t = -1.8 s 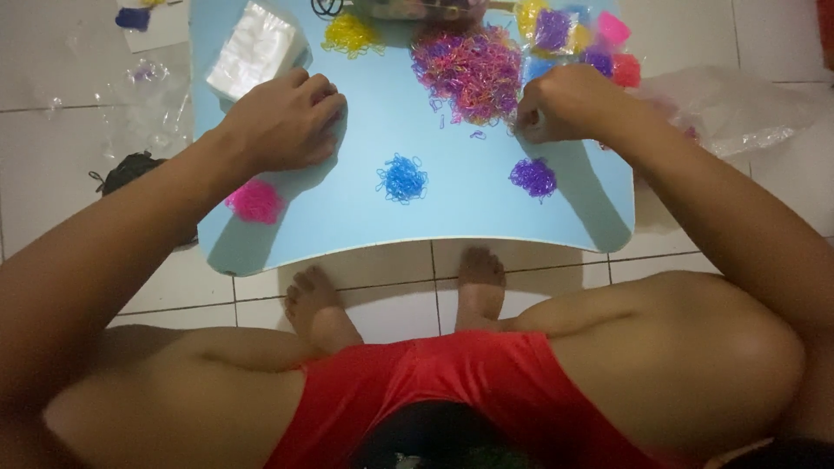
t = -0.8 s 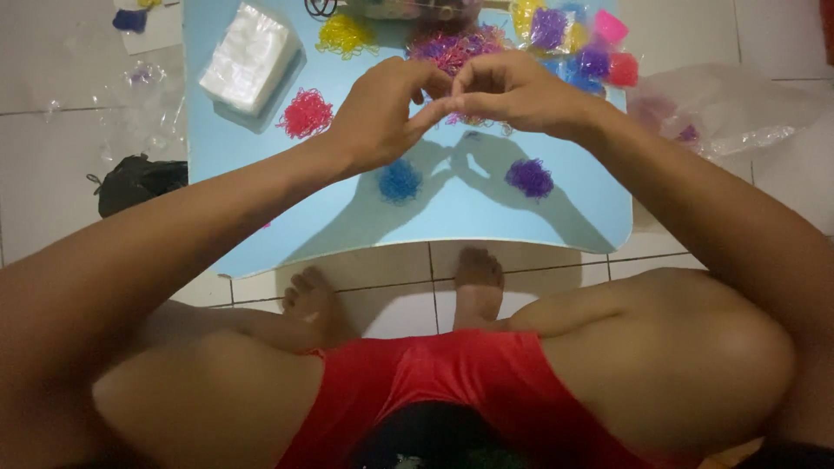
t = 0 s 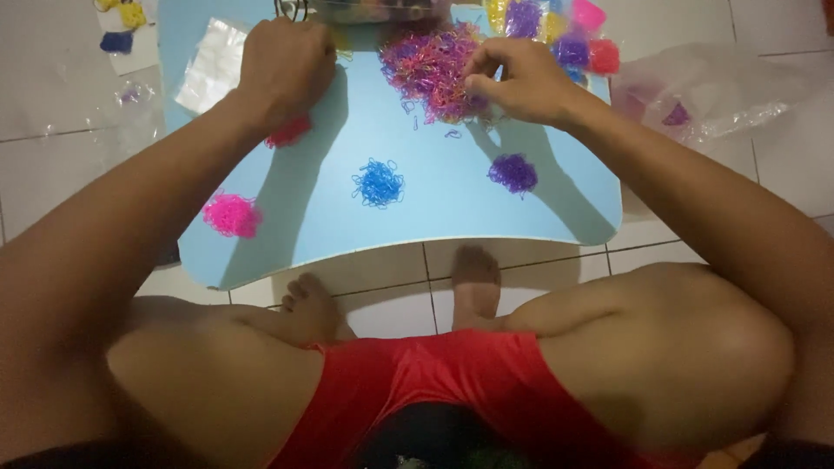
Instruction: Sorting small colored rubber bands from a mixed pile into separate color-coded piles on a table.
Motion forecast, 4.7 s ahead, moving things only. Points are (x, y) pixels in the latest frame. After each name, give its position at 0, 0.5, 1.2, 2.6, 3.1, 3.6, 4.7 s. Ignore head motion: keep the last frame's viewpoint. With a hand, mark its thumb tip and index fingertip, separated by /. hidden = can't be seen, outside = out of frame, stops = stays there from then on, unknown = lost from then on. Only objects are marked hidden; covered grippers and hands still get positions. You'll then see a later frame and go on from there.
left hand: (322, 49)/(318, 51) (389, 129)/(408, 110) (402, 156)/(414, 130) (390, 158)/(379, 146) (385, 166)/(377, 146) (385, 170)/(380, 145) (379, 104)/(375, 101)
right hand: (472, 84)/(469, 81) (475, 103)/(468, 97) (520, 79)/(508, 79) (491, 63)/(484, 52) (475, 46)/(474, 38) (478, 46)/(471, 43) (388, 90)/(385, 92)

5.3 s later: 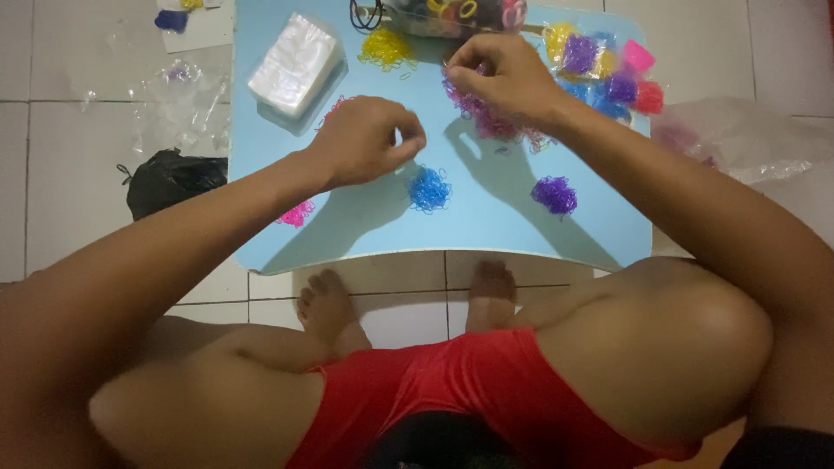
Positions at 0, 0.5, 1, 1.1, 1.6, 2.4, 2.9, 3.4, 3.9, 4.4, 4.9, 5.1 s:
purple rubber band: (502, 150) (502, 150) hidden hidden hidden hidden (512, 148) (532, 153) (534, 157) (531, 174) hidden hidden
left hand: (413, 143)/(412, 144) (426, 201)/(455, 153) (432, 204)/(447, 178) (431, 204)/(445, 178) (432, 204)/(442, 177) (429, 201)/(440, 181) (426, 204)/(440, 174) (425, 201)/(439, 171) (422, 202)/(438, 171) (423, 201)/(436, 179) (421, 206)/(435, 174) (420, 207)/(434, 175)
right hand: (452, 78)/(452, 74) (509, 63)/(508, 62) (517, 127)/(502, 130) (523, 134)/(498, 136) (504, 139)/(500, 140) (501, 152)/(503, 140) (512, 148)/(511, 143) (542, 151)/(535, 152) (538, 162)/(531, 154) (539, 171)/(532, 173) (503, 146)/(505, 145) (498, 139)/(503, 143)

